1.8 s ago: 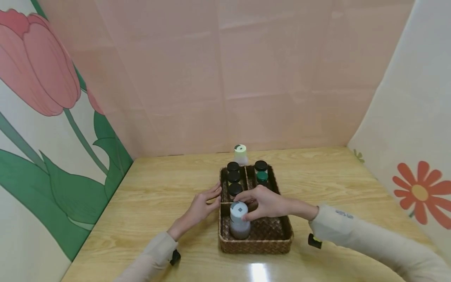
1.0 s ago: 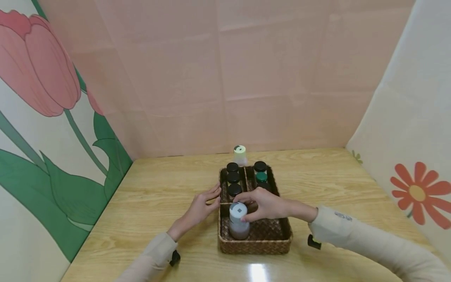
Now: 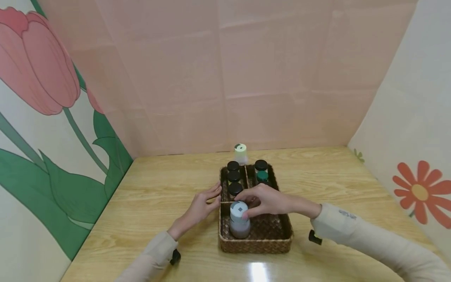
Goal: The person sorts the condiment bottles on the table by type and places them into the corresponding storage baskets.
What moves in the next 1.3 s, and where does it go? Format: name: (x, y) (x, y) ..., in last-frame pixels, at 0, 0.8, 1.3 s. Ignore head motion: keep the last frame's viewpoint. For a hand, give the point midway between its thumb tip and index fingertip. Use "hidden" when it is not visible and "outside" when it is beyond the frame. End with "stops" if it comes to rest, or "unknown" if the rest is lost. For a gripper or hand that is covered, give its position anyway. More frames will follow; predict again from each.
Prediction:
right hand: (250, 208) (258, 193) (260, 185)

